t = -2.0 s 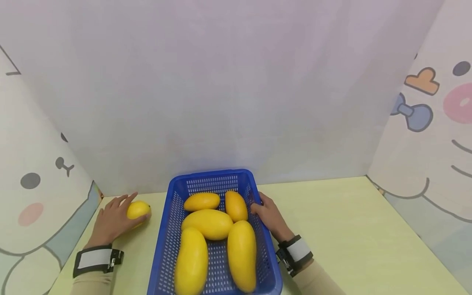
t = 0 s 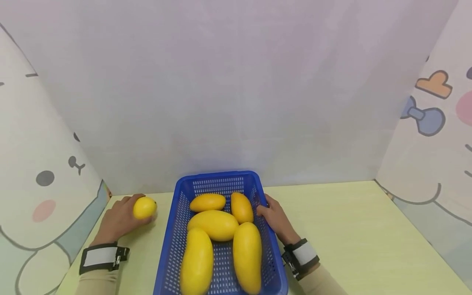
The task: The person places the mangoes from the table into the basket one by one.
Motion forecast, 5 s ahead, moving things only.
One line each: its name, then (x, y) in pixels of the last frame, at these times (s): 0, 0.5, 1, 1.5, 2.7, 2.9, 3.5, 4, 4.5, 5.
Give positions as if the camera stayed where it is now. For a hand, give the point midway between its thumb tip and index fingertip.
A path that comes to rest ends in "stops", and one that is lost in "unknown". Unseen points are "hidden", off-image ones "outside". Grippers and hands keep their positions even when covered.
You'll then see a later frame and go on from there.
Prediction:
large yellow mango: (144, 208) (142, 203) (141, 200) (142, 197) (144, 194) (146, 194) (148, 196) (150, 196) (151, 199) (158, 203)
left hand: (153, 207) (151, 202) (150, 199) (150, 196) (153, 192) (154, 192) (158, 193) (159, 194) (162, 195) (169, 198)

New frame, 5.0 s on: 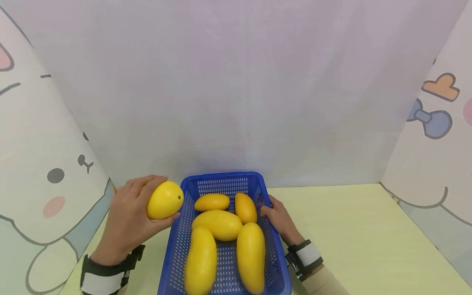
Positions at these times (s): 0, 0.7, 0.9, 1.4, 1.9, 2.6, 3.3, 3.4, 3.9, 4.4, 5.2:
large yellow mango: (164, 201) (175, 207) (177, 208) (180, 211) (185, 214) (194, 222) (207, 230) (209, 231) (215, 231) (224, 235) (237, 250)
left hand: (175, 197) (188, 203) (189, 206) (193, 207) (198, 212) (209, 223) (220, 232) (222, 232) (229, 234) (238, 239) (251, 253)

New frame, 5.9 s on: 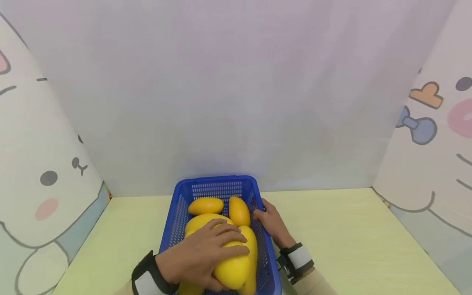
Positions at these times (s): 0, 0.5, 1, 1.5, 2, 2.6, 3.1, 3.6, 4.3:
large yellow mango: (232, 263) (228, 266) (225, 270) (224, 270) (222, 267) stops
left hand: (244, 269) (240, 275) (236, 283) (234, 284) (233, 285) (232, 286) (233, 289) (232, 290) (229, 285)

